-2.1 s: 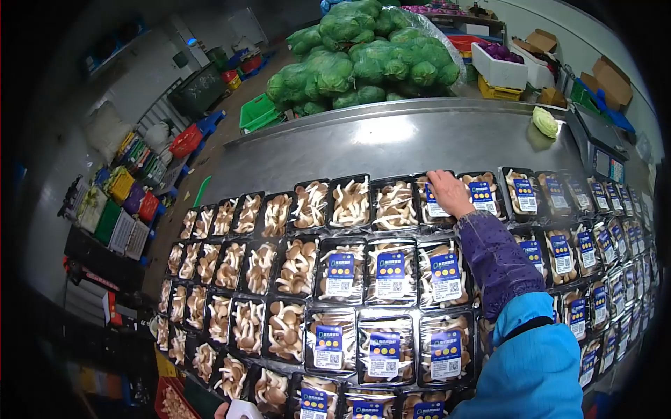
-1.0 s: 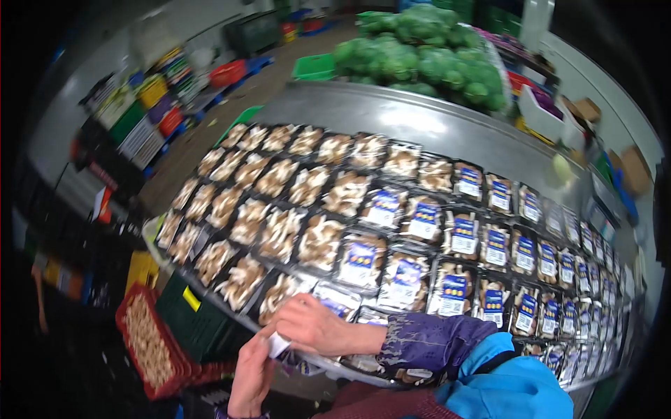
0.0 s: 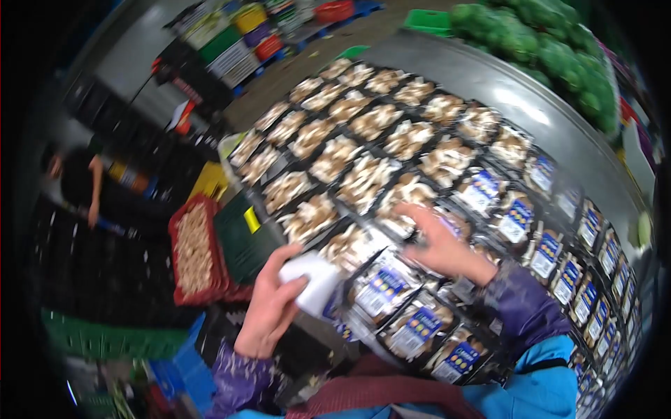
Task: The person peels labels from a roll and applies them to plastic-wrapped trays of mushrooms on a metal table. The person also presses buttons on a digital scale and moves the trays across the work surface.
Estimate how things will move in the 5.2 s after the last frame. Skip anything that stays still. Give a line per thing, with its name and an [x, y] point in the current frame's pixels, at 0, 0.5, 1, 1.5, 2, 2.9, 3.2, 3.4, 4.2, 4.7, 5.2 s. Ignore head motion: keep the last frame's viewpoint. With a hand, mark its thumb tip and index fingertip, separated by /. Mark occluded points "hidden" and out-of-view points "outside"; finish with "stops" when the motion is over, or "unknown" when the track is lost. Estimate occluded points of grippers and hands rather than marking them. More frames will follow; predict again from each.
strip of blue labels on white backing: [315, 283] [273, 302] [305, 309] [289, 281] [277, 288] [133, 348] [137, 361] [116, 344] [206, 308] [231, 274] [215, 274]
blue and white label: hidden [299, 305] [439, 205] [513, 139] hidden hidden hidden hidden [505, 143] stops
left hand: [307, 281]/[300, 248] [246, 288]/[245, 263] [286, 292]/[307, 280] [275, 275]/[269, 263] [261, 286]/[255, 268] [108, 336]/[105, 327] [108, 354]/[103, 346] [103, 369]/[99, 364] [208, 304]/[219, 295] [229, 272]/[225, 256] [200, 264]/[206, 249]
right hand: [403, 250]/[398, 214] [284, 313]/[287, 303] [309, 297]/[302, 284] [522, 126]/[525, 116] [467, 151]/[461, 134] [187, 390]/[184, 377] [192, 379]/[195, 373] [136, 271]/[132, 266] [215, 308]/[207, 302] [306, 209]/[315, 199] [226, 290]/[232, 280]

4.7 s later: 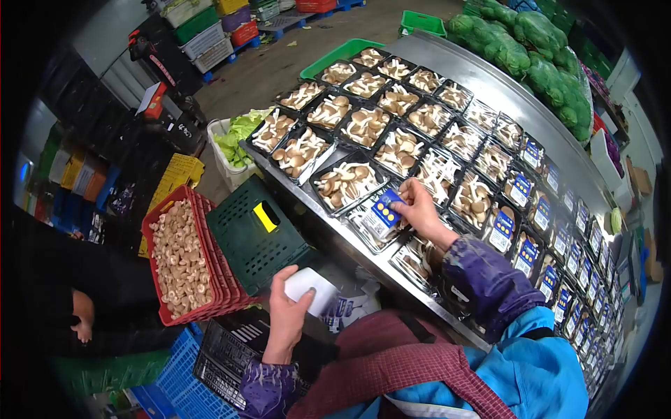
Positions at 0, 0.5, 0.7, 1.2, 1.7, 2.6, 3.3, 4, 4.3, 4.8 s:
strip of blue labels on white backing: [313, 292] [313, 299] [340, 317] [352, 307] [338, 304] [309, 276] [289, 260] [334, 271] [316, 263] [322, 267]
blue and white label: hidden [334, 317] [347, 320] [411, 304] [422, 280] [437, 245] stops
left hand: [311, 291]/[296, 269] [290, 289]/[287, 265] [331, 306]/[335, 288] [343, 301]/[335, 285] [329, 297]/[321, 273] [288, 266]/[308, 258] [269, 257]/[258, 231] [321, 259]/[332, 248] [302, 259]/[286, 248] [317, 263]/[301, 247]
right hand: [393, 204]/[402, 193] [337, 317]/[334, 301] [351, 311]/[354, 297] [427, 291]/[436, 284] [410, 263]/[413, 232] [327, 271]/[325, 264] [319, 241]/[309, 210] [351, 262]/[345, 252] [408, 139]/[414, 130] [346, 181]/[342, 177]

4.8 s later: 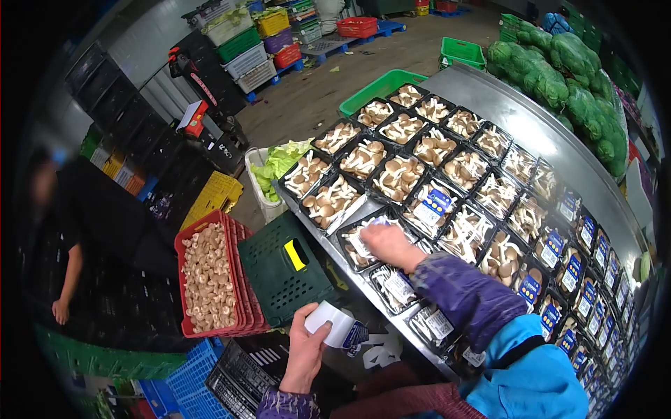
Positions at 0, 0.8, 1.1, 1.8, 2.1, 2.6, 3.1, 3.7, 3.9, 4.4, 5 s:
strip of blue labels on white backing: [335, 327] [354, 370] [375, 337] [368, 338] [367, 349] [396, 335] [387, 335] [369, 334] [372, 327] [341, 301] [354, 309]
blue and white label: hidden hidden [439, 299] [467, 237] stops
blue and white label: hidden hidden hidden hidden [381, 356] [446, 321] [499, 262] [502, 266] stops
blue and white label: hidden hidden hidden hidden hidden hidden hidden [362, 323] [408, 261] [463, 166] [466, 170]
left hand: [330, 323]/[318, 305] [350, 356]/[366, 343] [358, 331]/[351, 315] [365, 338]/[357, 309] [369, 348]/[375, 326] [376, 330]/[370, 312] [385, 335]/[376, 306] [357, 318]/[360, 297] [368, 313]/[376, 299] [337, 293]/[327, 277] [344, 300]/[338, 283]
right hand: [373, 239]/[369, 234] [363, 364]/[360, 353] [455, 285]/[463, 281] [406, 328]/[401, 294] [379, 359]/[376, 346] [458, 331]/[464, 322] [498, 261]/[501, 242] [377, 321]/[379, 299] [375, 316]/[372, 306] [471, 158]/[475, 148] [440, 197]/[440, 187]

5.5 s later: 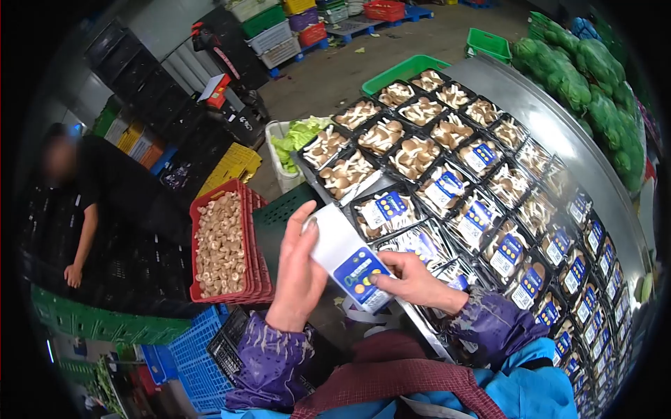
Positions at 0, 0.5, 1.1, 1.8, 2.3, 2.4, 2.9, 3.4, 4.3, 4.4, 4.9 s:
strip of blue labels on white backing: [348, 257] [398, 279] [406, 250] [323, 242] [374, 221] [393, 221] [387, 218] [376, 207] [379, 190] [386, 205] [378, 188]
blue and white label: [365, 280] [459, 221] [506, 185] stops
blue and white label: hidden hidden hidden [328, 242] [452, 224] [472, 221] [540, 208] [535, 209] stops
blue and white label: hidden hidden hidden hidden hidden hidden hidden hidden hidden [442, 165] [558, 183]
left hand: [320, 226]/[316, 204] [393, 265]/[401, 256] [396, 240]/[391, 215] [315, 234]/[313, 205] [376, 212]/[379, 184] [389, 212]/[396, 197] [381, 188]/[377, 168] [374, 195]/[370, 170] [367, 179]/[378, 177] [367, 173]/[368, 167] [375, 178]/[366, 162]
right hand: [370, 280]/[364, 272] [402, 277]/[408, 263] [511, 180]/[514, 172] [335, 247]/[344, 220] [382, 228]/[392, 206] [396, 225]/[405, 204] [557, 191]/[562, 186] [530, 199]/[543, 184] [397, 189]/[401, 179] [453, 168]/[456, 165] [563, 173]/[566, 167]

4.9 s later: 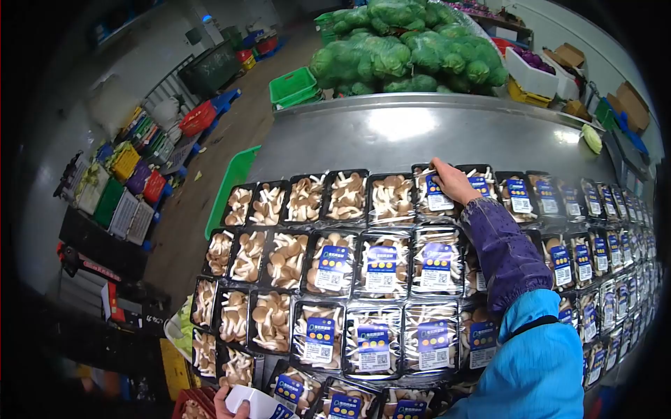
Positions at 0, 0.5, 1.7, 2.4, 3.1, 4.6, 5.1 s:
strip of blue labels on white backing: [257, 404] outside [242, 415] outside outside outside outside
blue and white label: hidden hidden [385, 196] [378, 208] stops
blue and white label: hidden hidden hidden outside hidden [196, 362] [196, 362]
left hand: [245, 402]/[229, 387] outside/[192, 408] [227, 416]/[217, 405] outside outside outside outside
right hand: [435, 178]/[434, 168] [288, 395]/[259, 366] [383, 181]/[381, 169] outside outside outside [237, 372]/[226, 361]

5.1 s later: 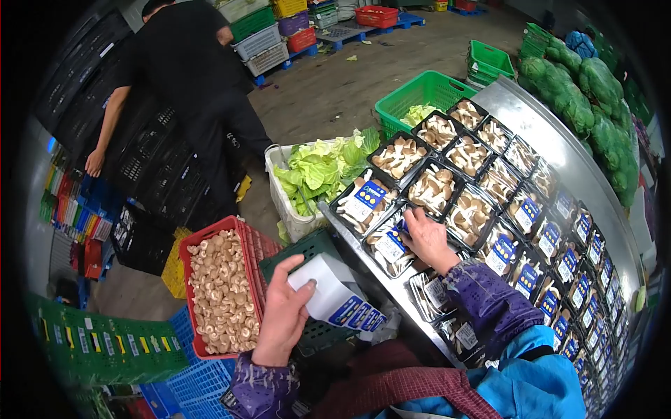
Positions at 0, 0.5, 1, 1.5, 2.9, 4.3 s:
strip of blue labels on white backing: [333, 294] [344, 292] [338, 254] [325, 240] [369, 274] [413, 275]
blue and white label: [350, 312] [347, 288] [383, 173] [393, 157] stops
blue and white label: hidden hidden [335, 244] hidden [429, 189] [432, 187]
left hand: [314, 282]/[303, 257] [322, 266]/[328, 244] [321, 250]/[315, 236] [317, 239]/[307, 216] [363, 272]/[350, 233] [402, 249]/[419, 253]
right hand: [405, 238]/[410, 220] [347, 281]/[357, 275] [398, 161]/[406, 153] [391, 156]/[390, 140] [438, 182]/[438, 171] [421, 282]/[430, 268]

